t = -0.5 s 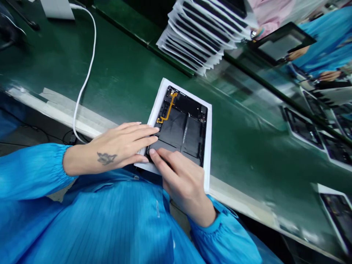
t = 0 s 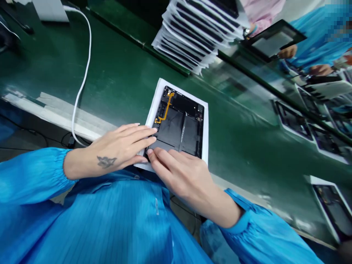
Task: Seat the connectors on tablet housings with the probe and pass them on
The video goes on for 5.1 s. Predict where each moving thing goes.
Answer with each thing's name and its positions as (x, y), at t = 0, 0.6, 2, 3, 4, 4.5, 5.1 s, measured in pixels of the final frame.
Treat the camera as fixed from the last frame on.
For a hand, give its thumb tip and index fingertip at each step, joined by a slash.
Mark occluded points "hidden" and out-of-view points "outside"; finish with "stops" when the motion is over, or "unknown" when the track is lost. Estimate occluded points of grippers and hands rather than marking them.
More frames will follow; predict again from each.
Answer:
black tablet housing with orange cable on white sheet: (178, 128) (181, 129) (187, 135) (185, 135) (185, 136) (186, 136) (192, 130)
thin black probe: hidden hidden (189, 213) (187, 173) (195, 209) (209, 179) (223, 181)
left hand: (146, 159)/(155, 140) (148, 159)/(155, 139) (136, 157)/(150, 154) (137, 158)/(149, 157) (157, 165)/(164, 159) (130, 141)/(150, 132) (175, 115)/(164, 114)
right hand: (154, 163)/(151, 156) (153, 162)/(150, 161) (171, 180)/(175, 174) (166, 162)/(157, 165) (172, 181)/(168, 174) (188, 167)/(181, 164) (214, 169)/(199, 160)

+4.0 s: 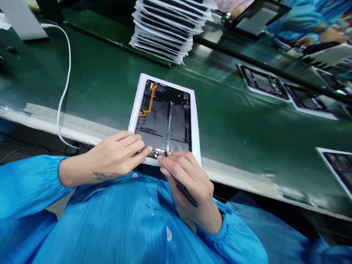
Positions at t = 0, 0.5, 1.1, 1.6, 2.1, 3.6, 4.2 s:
black tablet housing with orange cable on white sheet: (165, 121) (166, 121) (169, 115) outside outside outside outside
thin black probe: (183, 190) (192, 158) (202, 157) (205, 153) (194, 153) (185, 158) (187, 159)
left hand: (143, 153)/(150, 148) (115, 135)/(131, 123) (152, 103)/(147, 105) outside outside (177, 102)/(182, 95) (174, 102)/(182, 96)
right hand: (161, 168)/(155, 161) (172, 151)/(164, 148) (192, 146)/(176, 141) (194, 144)/(181, 141) (191, 150)/(173, 145) (180, 154)/(164, 148) (182, 155)/(164, 149)

